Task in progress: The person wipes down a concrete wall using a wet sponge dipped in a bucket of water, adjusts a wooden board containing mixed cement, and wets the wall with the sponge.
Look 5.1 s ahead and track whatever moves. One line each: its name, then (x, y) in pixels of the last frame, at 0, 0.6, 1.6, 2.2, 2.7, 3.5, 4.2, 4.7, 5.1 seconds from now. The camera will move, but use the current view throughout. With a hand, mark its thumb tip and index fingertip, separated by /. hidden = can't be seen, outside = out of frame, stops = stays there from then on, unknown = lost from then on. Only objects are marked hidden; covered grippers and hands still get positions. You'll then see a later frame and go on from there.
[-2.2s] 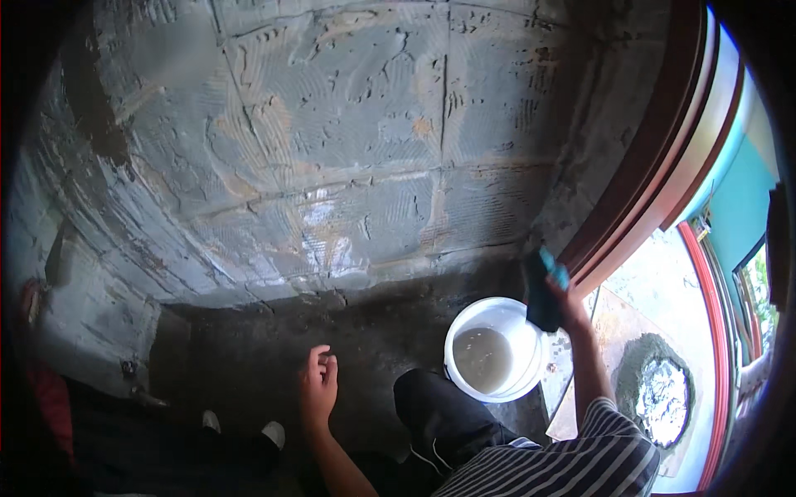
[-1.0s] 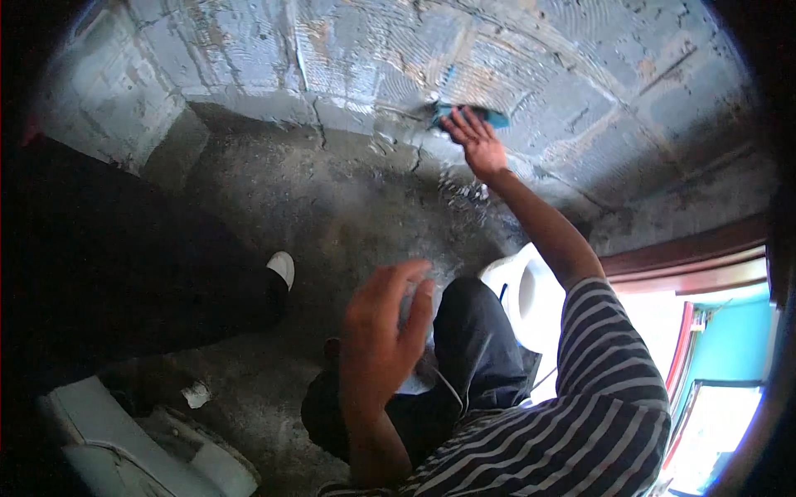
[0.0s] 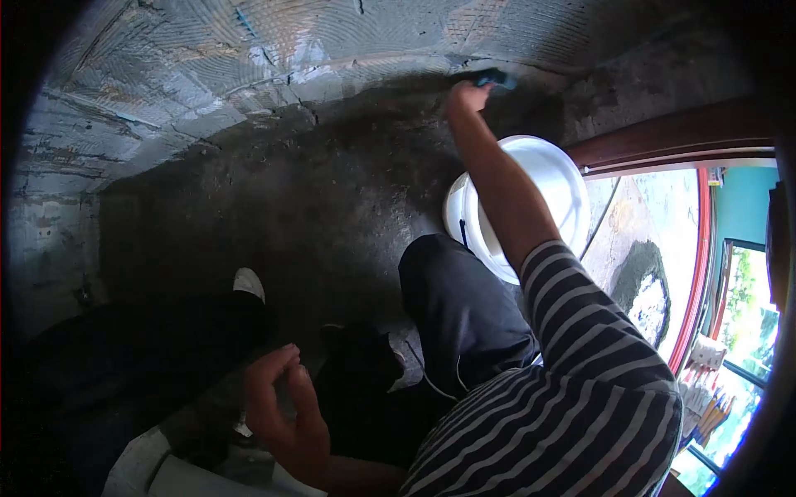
teal sponge: (493, 81) (539, 77) (280, 45) (577, 183) (560, 190) (528, 202) (605, 170) outside (204, 101)
left hand: (298, 365)/(295, 350) (294, 361)/(287, 346) (281, 357)/(274, 340) (302, 343)/(286, 320) (312, 318)/(296, 297) (345, 233)/(324, 204) (262, 252)/(245, 227) (222, 271)/(209, 247) (205, 275)/(196, 251)
right hand: (473, 83)/(491, 79) (511, 72)/(524, 61) (261, 57)/(267, 51) (595, 170)/(587, 159) (491, 196)/(487, 191) (547, 200)/(523, 188) (623, 170)/(603, 150) (384, 3)/outside (220, 129)/(205, 92)

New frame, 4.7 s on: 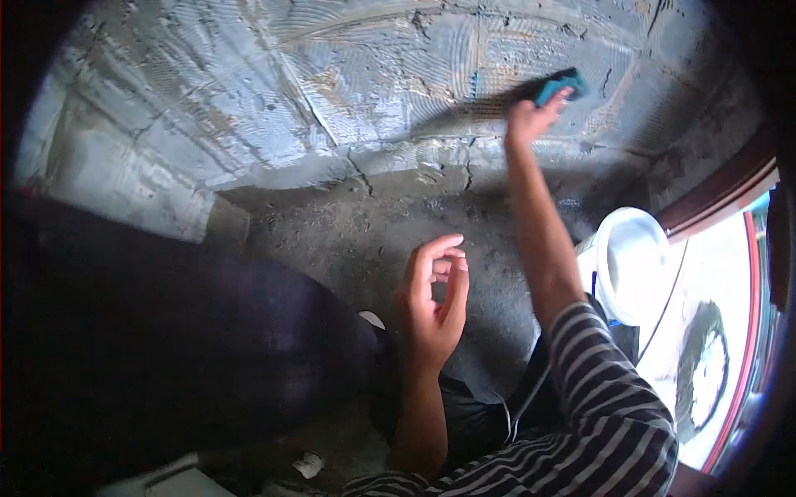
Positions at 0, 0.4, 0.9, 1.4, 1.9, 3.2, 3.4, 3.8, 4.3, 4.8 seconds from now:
teal sponge: (558, 88) (381, 143) (430, 259) (442, 167) (465, 187) (636, 276) hidden hidden hidden (598, 290)
left hand: (468, 264)/(463, 240) (446, 266)/(441, 243) (451, 269)/(446, 251) (454, 273)/(453, 256) (471, 273)/(463, 253) (435, 281)/(382, 260) (450, 276)/(403, 253) (481, 278)/(446, 254) (428, 289)/(389, 266) (404, 471)/(386, 458)
right hand: (542, 103)/(579, 86) (388, 173)/(387, 135) (454, 245)/(442, 239) (421, 171)/(449, 160) (461, 189)/(483, 171) (640, 269)/(635, 258) (604, 273)/(602, 264) (590, 278)/(587, 271) (592, 279)/(588, 273) (577, 275)/(571, 270)

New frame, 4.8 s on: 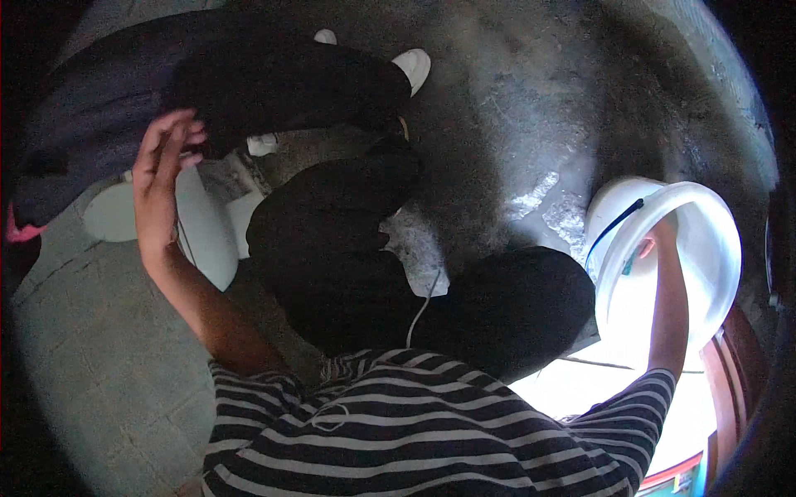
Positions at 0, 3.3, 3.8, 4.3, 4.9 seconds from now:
teal sponge: (632, 258) (672, 257) stops
right hand: (636, 217)/(638, 208) (656, 274)/(669, 274) (658, 279)/(670, 279) (659, 283)/(673, 280) (660, 281)/(677, 278)

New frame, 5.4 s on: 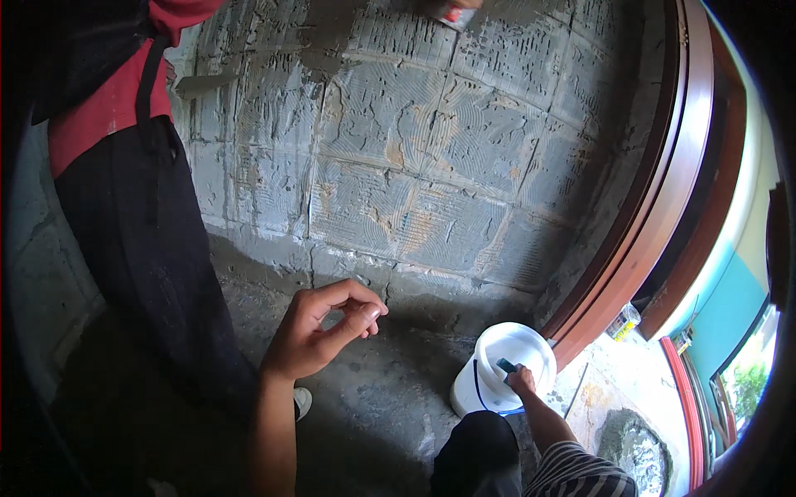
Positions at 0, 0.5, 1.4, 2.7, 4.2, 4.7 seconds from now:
left hand: (372, 312)/(378, 316) (374, 315)/(378, 318) (377, 315)/(382, 316) (380, 316)/(386, 317) (386, 319)/(391, 319) (388, 320)/(393, 319)

